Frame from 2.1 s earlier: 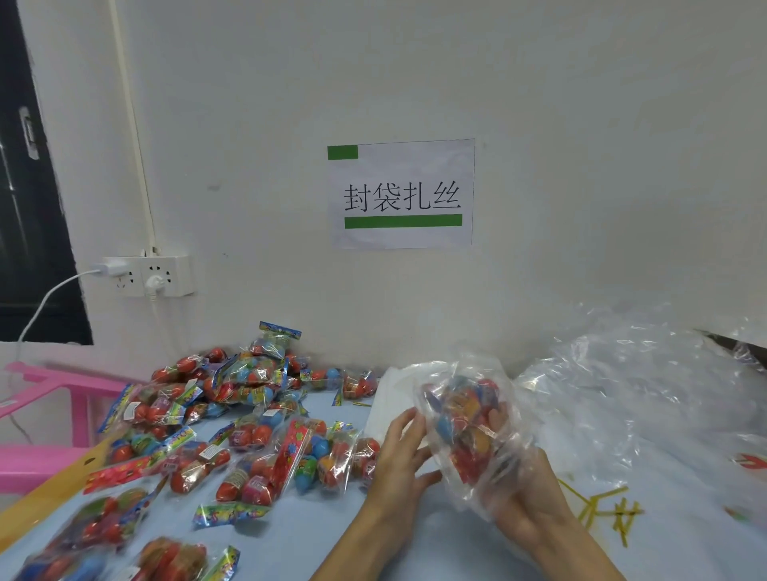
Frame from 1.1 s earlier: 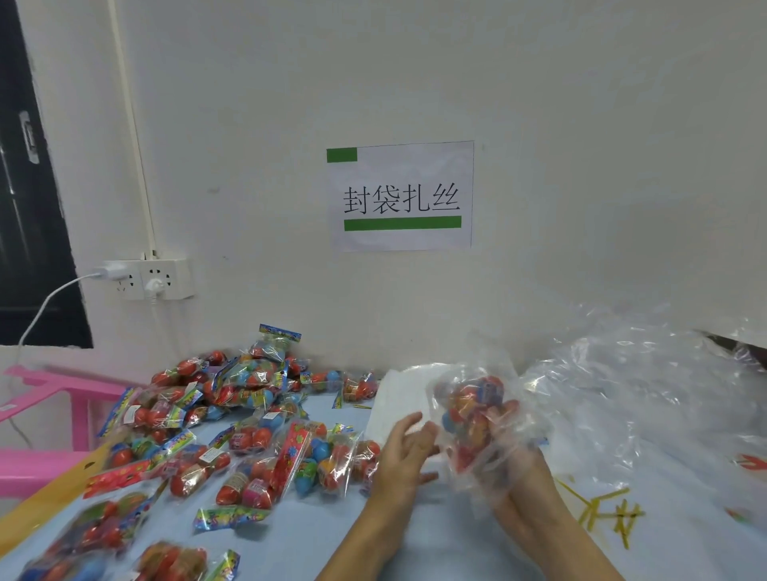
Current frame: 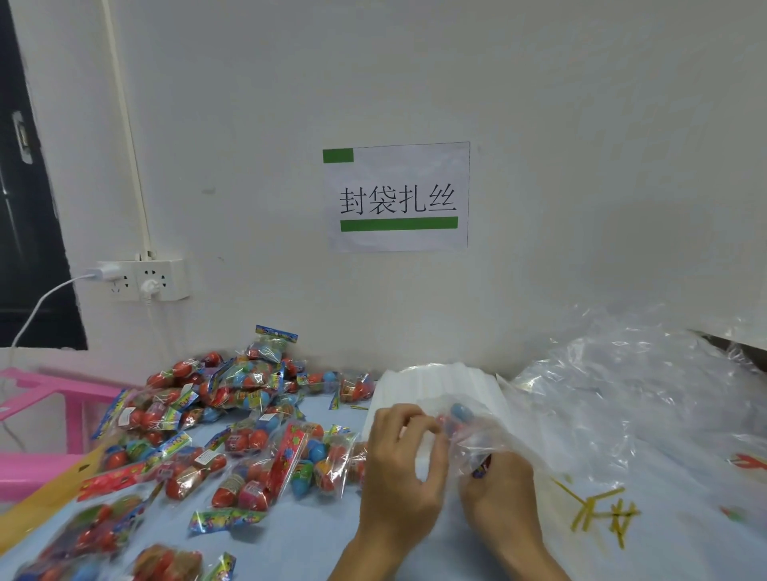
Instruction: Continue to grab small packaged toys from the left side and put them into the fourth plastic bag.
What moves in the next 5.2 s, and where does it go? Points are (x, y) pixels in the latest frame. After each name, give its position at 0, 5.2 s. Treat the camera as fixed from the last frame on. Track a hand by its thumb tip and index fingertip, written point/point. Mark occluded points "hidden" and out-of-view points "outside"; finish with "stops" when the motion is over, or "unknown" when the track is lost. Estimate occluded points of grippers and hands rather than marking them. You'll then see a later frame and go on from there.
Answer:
clear plastic bag: (465, 441) (488, 473)
left hand: (443, 431)/(441, 431) (425, 436)/(439, 437)

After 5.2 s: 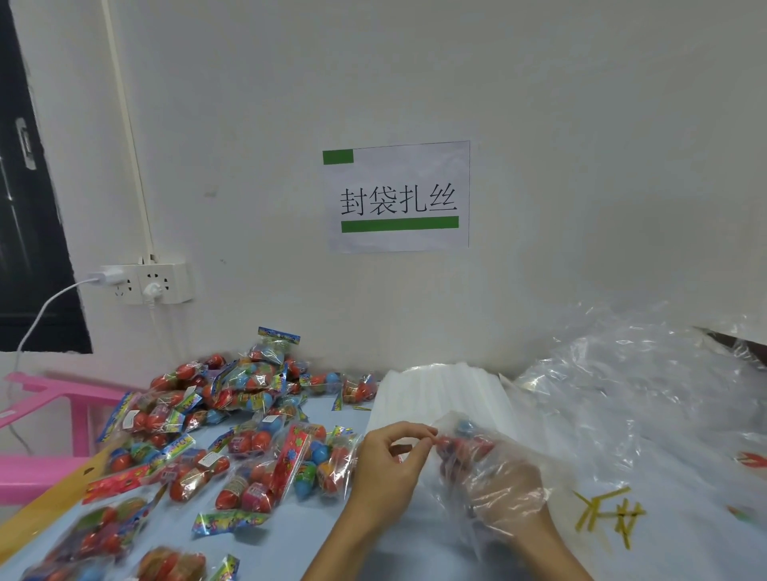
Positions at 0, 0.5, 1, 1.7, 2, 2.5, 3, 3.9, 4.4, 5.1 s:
clear plastic bag: (491, 473) (488, 472) (491, 476) (433, 442) (441, 437) (451, 441) (457, 430) (431, 424) (449, 433) (454, 458)
bunch of packaged toy eggs: hidden hidden (465, 452) (432, 448) (427, 449) (445, 451) (442, 448) (431, 456) (425, 471) (436, 479)
left hand: (427, 436)/(441, 437) (432, 454)/(436, 452) (444, 466)/(467, 433) (405, 434)/(407, 439) (396, 434)/(398, 437) (414, 429)/(410, 418) (428, 427)/(429, 413) (389, 408)/(397, 399) (410, 418)/(425, 419) (418, 429)/(423, 432)

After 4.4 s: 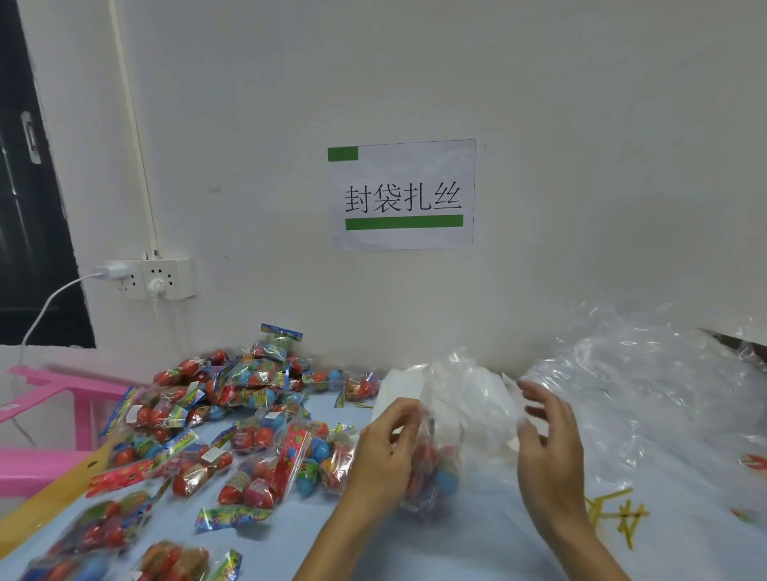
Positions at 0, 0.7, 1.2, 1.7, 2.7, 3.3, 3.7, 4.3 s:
clear plastic bag: (453, 431) (459, 456) (460, 473) (453, 479) (469, 480) (483, 485) stops
bunch of packaged toy eggs: (429, 470) (439, 478) (442, 482) (432, 483) (461, 489) (470, 491) (442, 493) (442, 493)
toy egg pack with red header: (308, 462) (308, 462) (308, 462) (308, 462) (308, 462) (308, 462) (308, 462) (292, 465)
left hand: (413, 416)/(429, 417) (422, 428)/(426, 430) (411, 448)/(409, 441) (398, 410)/(406, 419) (385, 419)/(410, 454) (424, 436)/(428, 438) (408, 414)/(405, 408) (351, 421)/(351, 423)
right hand: (520, 414)/(510, 386) (510, 448)/(472, 434) (492, 461)/(492, 488) (458, 476)/(447, 472) (550, 445)/(520, 441) (569, 451)/(537, 443) (600, 405)/(574, 401) (372, 503)/(367, 512)

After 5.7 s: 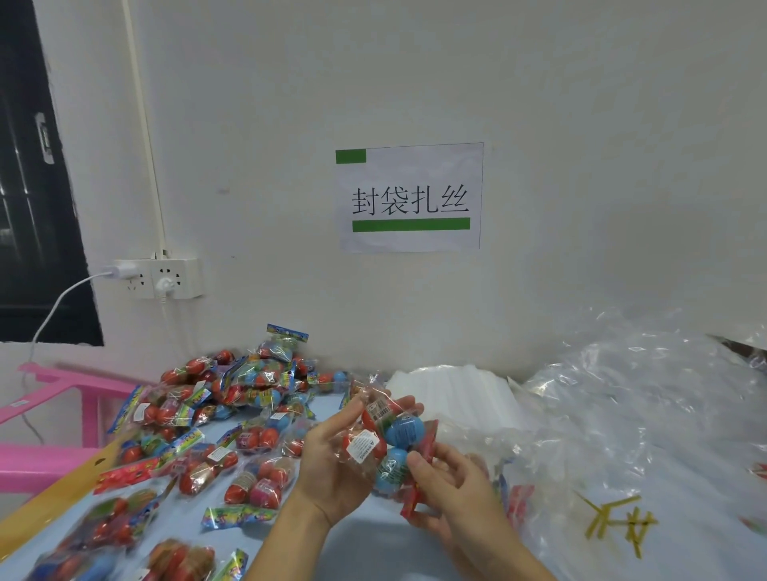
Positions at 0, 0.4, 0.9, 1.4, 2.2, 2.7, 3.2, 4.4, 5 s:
toy egg pack with red header: (391, 446) (394, 446) (443, 427) (450, 428) (453, 431) (458, 437) (455, 438) (442, 422) (452, 418)
toy egg pack with blue-green header: hidden hidden (380, 465) (362, 436) (356, 390) (430, 429) (424, 435) (426, 446) (435, 444)
left hand: (369, 398)/(401, 399) (359, 394)/(392, 392) (388, 445)/(381, 428) (380, 435)/(372, 427) (336, 392)/(349, 382) (406, 406)/(408, 394) (404, 412)/(408, 396) (412, 415)/(407, 399) (422, 413)/(418, 394)
right hand: (402, 465)/(405, 448) (410, 461)/(401, 459) (455, 426)/(446, 417) (463, 427)/(453, 425) (466, 428)/(459, 426) (440, 438)/(442, 421) (456, 441)/(443, 425) (412, 462)/(435, 419) (418, 445)/(440, 427)

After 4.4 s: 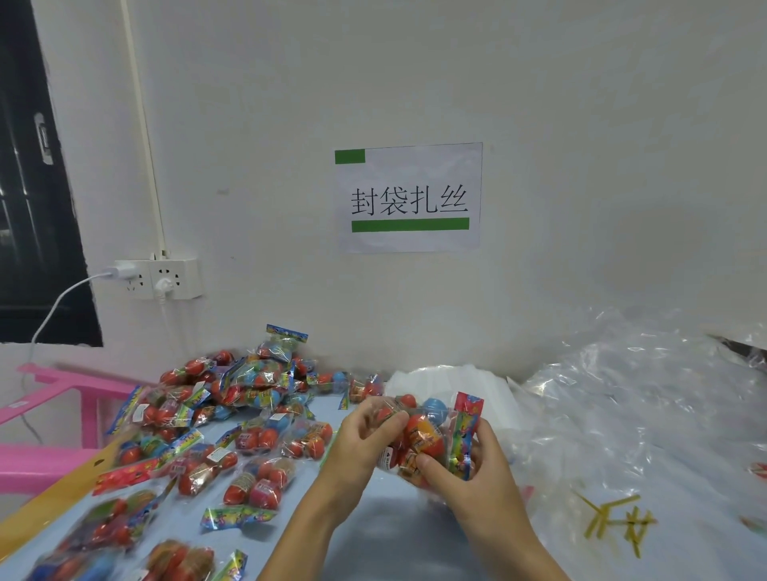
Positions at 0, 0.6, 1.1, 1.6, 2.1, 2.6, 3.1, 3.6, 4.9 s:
clear plastic bag: (527, 488) (527, 488) (527, 488) (430, 475) (431, 479) (455, 475) (428, 473) (440, 480) (428, 450)
bunch of packaged toy eggs: (452, 499) (452, 499) (452, 499) (418, 479) (409, 486) (414, 485) (418, 485) hidden hidden
toy egg pack with red header: (441, 422) (451, 418) (495, 385) (553, 380) (549, 387) (565, 397) (500, 445) (495, 426) (484, 424)
toy egg pack with blue-green header: (425, 446) (434, 444) (471, 409) (532, 396) (532, 406) (553, 407) (500, 481) (485, 447) (474, 449)
left hand: (411, 415)/(406, 399) (421, 413)/(418, 394) (431, 454)/(436, 412) (363, 427)/(368, 430) (364, 402)/(357, 379) (444, 452)/(437, 445) (406, 425)/(409, 443) (432, 444)/(426, 454) (438, 441)/(426, 405)
right hand: (411, 462)/(434, 419) (417, 446)/(439, 428) (473, 413)/(475, 392) (540, 384)/(529, 373) (543, 390)/(525, 384) (563, 392)/(544, 390) (501, 456)/(484, 465) (480, 425)/(480, 432) (454, 436)/(467, 420)

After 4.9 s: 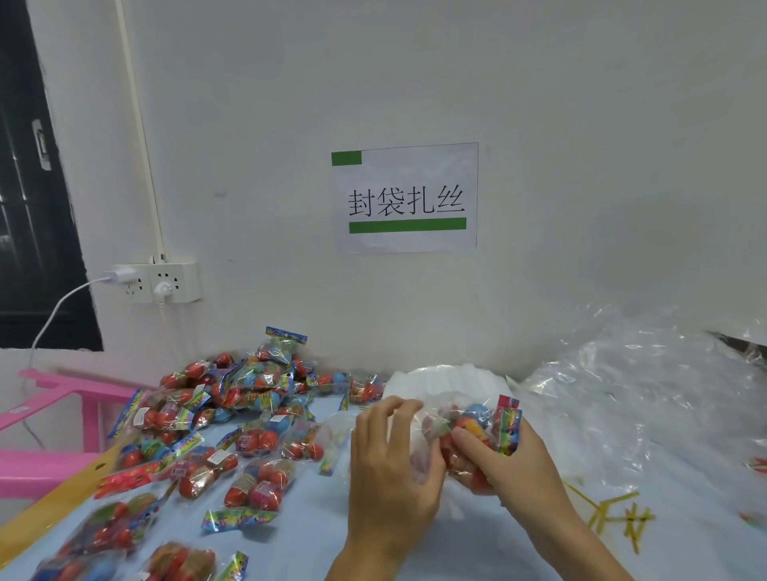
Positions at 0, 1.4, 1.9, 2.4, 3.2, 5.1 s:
clear plastic bag: (425, 449) (390, 447) (388, 448) (392, 456) (417, 473) (428, 463)
bunch of packaged toy eggs: hidden (347, 465) (350, 467) (350, 477) (396, 504) (393, 478)
toy egg pack with red header: (482, 423) (462, 443) (462, 448) (460, 447) (439, 449) hidden
toy egg pack with blue-green header: (472, 448) (456, 465) (462, 472) (458, 475) (415, 464) hidden
left hand: (436, 440)/(424, 405) (437, 434)/(442, 419) (449, 440)/(458, 433) (452, 448)/(459, 420) (364, 414)/(386, 429) (517, 462)/(530, 461)
right hand: (452, 435)/(465, 420) (442, 426)/(426, 434) (442, 444)/(421, 444) (433, 460)/(414, 450) (431, 447)/(418, 460) unknown

